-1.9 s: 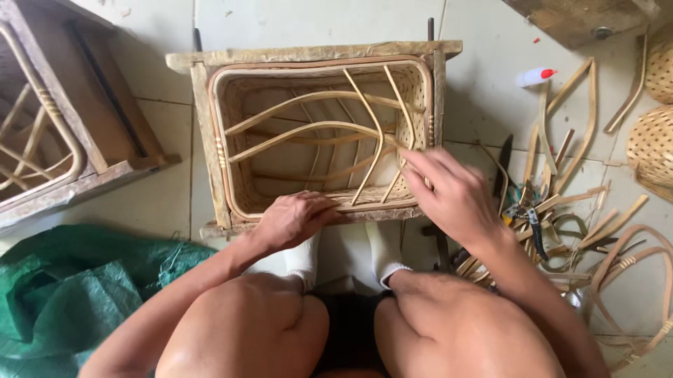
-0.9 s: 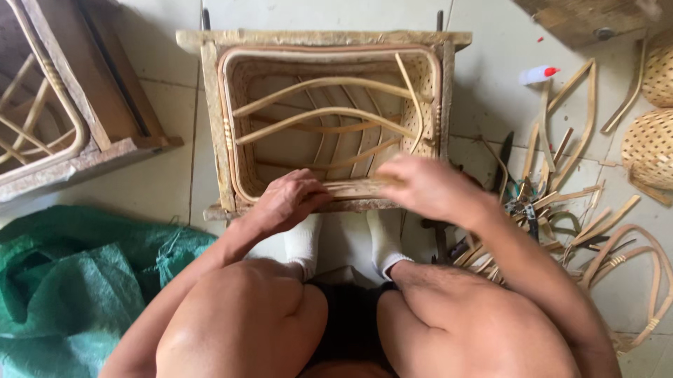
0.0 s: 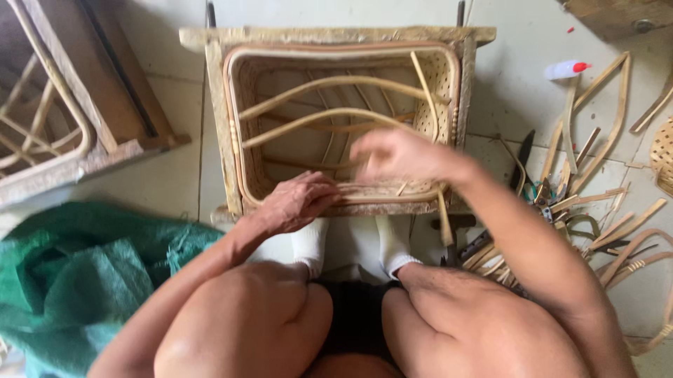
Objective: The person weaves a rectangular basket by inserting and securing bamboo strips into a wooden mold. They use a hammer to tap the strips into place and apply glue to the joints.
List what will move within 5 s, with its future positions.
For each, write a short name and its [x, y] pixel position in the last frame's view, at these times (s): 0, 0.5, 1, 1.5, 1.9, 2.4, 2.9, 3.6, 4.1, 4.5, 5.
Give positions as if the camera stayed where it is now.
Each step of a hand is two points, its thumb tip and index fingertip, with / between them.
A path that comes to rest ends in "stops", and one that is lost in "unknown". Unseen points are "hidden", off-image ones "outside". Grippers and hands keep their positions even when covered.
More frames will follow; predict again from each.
bent bamboo strip: [437, 189] [417, 142] [397, 151] [398, 143] [392, 129] [388, 139] [396, 94] stops
bent bamboo strip: [665, 99] [665, 99] [665, 99] [665, 99] [665, 99] [665, 99] [665, 99] [670, 87] outside [493, 131] [365, 110]
left hand: [337, 206]/[339, 190] [335, 224]/[335, 195] [343, 221]/[345, 198] [343, 218]/[346, 196] [344, 87]/[358, 43] [344, 60]/[378, 47] [306, 141]/[321, 97] [291, 219]/[295, 188] [308, 223]/[312, 190] [321, 210]/[323, 178] [315, 205]/[315, 171]
right hand: [366, 177]/[358, 160] [410, 56]/[404, 37] [390, 79]/[397, 50] [390, 78]/[388, 56] [382, 75]/[380, 56] [377, 82]/[373, 72] [489, 111]/[498, 96] [610, 130]/[618, 131] outside [495, 41]/[506, 14] [339, 38]/[340, 19]

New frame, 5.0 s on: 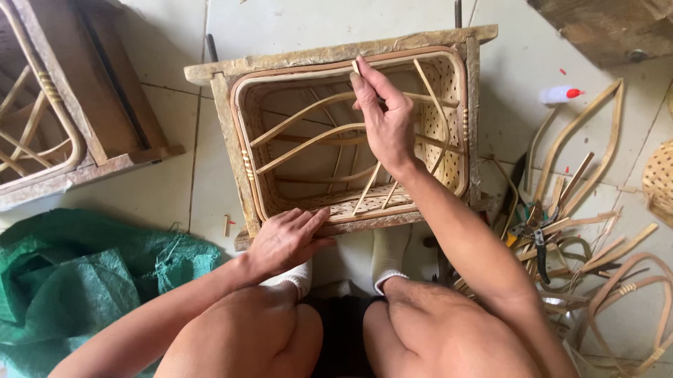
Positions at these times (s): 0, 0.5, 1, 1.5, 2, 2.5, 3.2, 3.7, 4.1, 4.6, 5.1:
hammer with dark metal head: [440, 246] hidden hidden hidden [443, 248] [465, 179] [347, 60] [478, 20] [475, 31] [435, 27] [314, 53]
bent bamboo strip: [381, 158] [382, 155] [379, 156] [373, 146] stops
left hand: [324, 243]/[325, 209] [344, 83]/[326, 46] [340, 76]/[325, 53] [330, 80]/[323, 45] [329, 85]/[317, 43] [334, 74]/[318, 49] [321, 72]/[316, 56] [328, 83]/[316, 60] [320, 84]/[316, 60] [321, 76]/[319, 53] [260, 67]/[258, 51]
right hand: [357, 85]/[358, 64] [370, 93]/[370, 75] [363, 99]/[363, 84] [411, 179]/[427, 153] [430, 258]/[445, 253] [473, 213]/[467, 212] [365, 88]/[361, 82] [480, 52]/[462, 50] [484, 53]/[473, 63] [443, 44]/[439, 63] [325, 80]/[320, 77]

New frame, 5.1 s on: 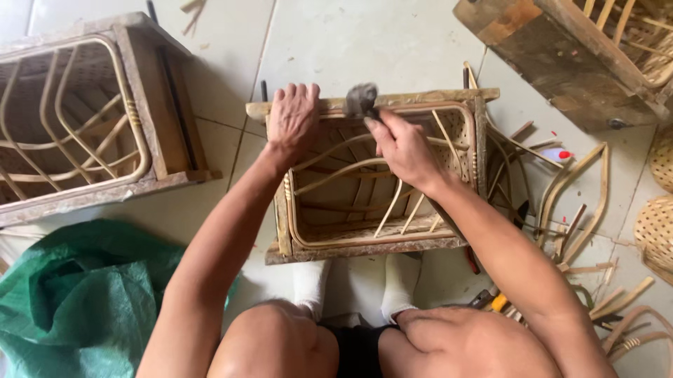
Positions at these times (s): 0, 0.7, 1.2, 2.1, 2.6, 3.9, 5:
wooden mold with rectangular woven basket: [379, 176] [380, 184] [383, 181] [378, 196] [387, 188] [397, 187] [397, 187]
hammer with dark metal head: [363, 102] [270, 135] [259, 197] [384, 306] [402, 296] [457, 284] hidden
left hand: [306, 106]/[307, 94] [304, 228]/[264, 196] [300, 231]/[262, 196] [326, 288]/[333, 257] [325, 274]/[356, 257] [325, 255]/[354, 233] [344, 275]/[343, 239]
right hand: [373, 124]/[367, 121] [291, 146]/[286, 134] [283, 202]/[273, 180] [406, 316]/[396, 292] [408, 300]/[405, 272] [441, 297]/[454, 291] [484, 169]/[498, 144]

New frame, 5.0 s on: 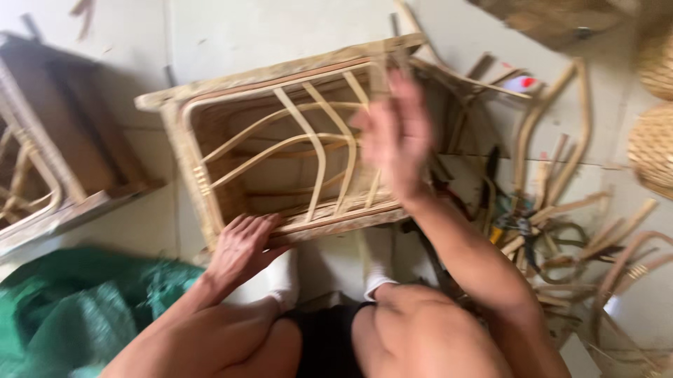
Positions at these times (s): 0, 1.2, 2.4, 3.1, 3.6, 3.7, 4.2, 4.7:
bent bamboo strip: [379, 116] [311, 171] [299, 153] stops
darker bent bamboo strip: [472, 111] [472, 111] [472, 111] [465, 108] [423, 123] [369, 127] [252, 164] [264, 169]
left hand: [286, 250]/[276, 215] [249, 90]/[277, 74] [243, 164]/[253, 139] [266, 240]/[264, 215] [269, 252]/[261, 216] [270, 251]/[264, 218] [271, 243]/[264, 221] [273, 241]/[265, 211]
right hand: [379, 105]/[382, 71] [283, 115]/[277, 98] [426, 87]/[414, 86] [462, 165]/[465, 150] [468, 122]/[468, 108] [399, 96]/[396, 92] [252, 106]/[250, 77] [253, 112]/[251, 90]

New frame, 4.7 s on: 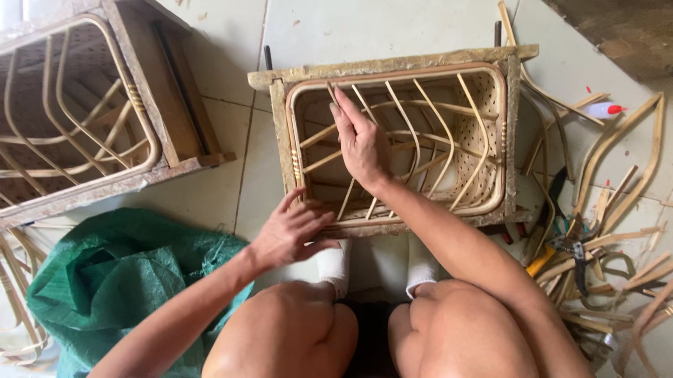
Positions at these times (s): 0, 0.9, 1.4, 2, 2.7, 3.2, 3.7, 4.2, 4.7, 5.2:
wooden mold with rectangular woven basket: [397, 147] [397, 147] [395, 154] [372, 107] [352, 102] [347, 112] [347, 112] [347, 112] [359, 106] [354, 106]
hammer with dark metal head: [473, 243] [473, 243] [473, 243] [473, 243] [473, 243] [471, 233] [480, 191] [410, 213] [372, 240] [368, 224]
darker bent bamboo strip: [355, 168] [351, 165] [336, 56] stops
left hand: [332, 237]/[331, 207] [307, 102]/[324, 83] [306, 199]/[286, 170] [282, 131]/[242, 98] [271, 151]/[270, 127] [335, 227]/[337, 206] [334, 223]/[353, 205] [333, 223]/[333, 201] [285, 210]/[280, 186] [291, 210]/[283, 189]
right hand: [335, 110]/[335, 89] [327, 127]/[331, 102] [510, 163]/[521, 149] [510, 92]/[523, 77] [456, 200]/[456, 190] [486, 263]/[492, 257] [485, 223]/[482, 214] [423, 234]/[426, 205] [392, 255]/[380, 229] [388, 243]/[379, 216]

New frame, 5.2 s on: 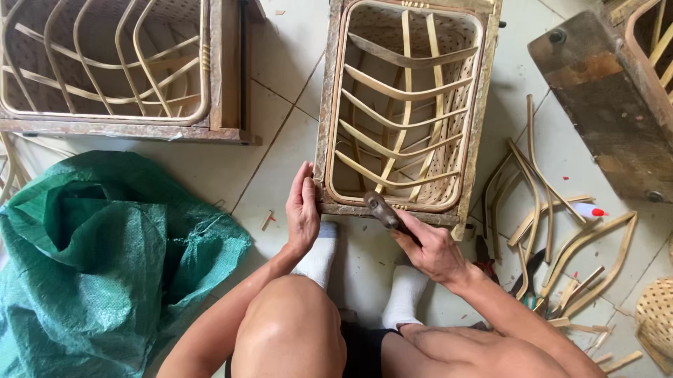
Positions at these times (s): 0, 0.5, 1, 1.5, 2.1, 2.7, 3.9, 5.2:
wooden mold with rectangular woven basket: [405, 107] [405, 102] [406, 103] [406, 106] [403, 105] [405, 101] [424, 95] [414, 95]
hammer with dark metal head: [383, 211] [407, 204] [384, 209] [385, 213] [324, 164] [337, 97] [521, 4] outside
left hand: [308, 183]/[307, 164] [307, 181]/[307, 163] [311, 180]/[308, 162] [307, 177]/[308, 161] [297, 180]/[302, 162] [324, 191]/[312, 161] [349, 212]/[354, 182] [347, 210]/[350, 180]
right hand: [394, 236]/[394, 207] [421, 233]/[422, 216] [396, 237]/[392, 208] [397, 239]/[396, 211] [343, 183]/[340, 161] [357, 109]/[350, 87] [521, 26]/[508, 31] outside/[434, 8]

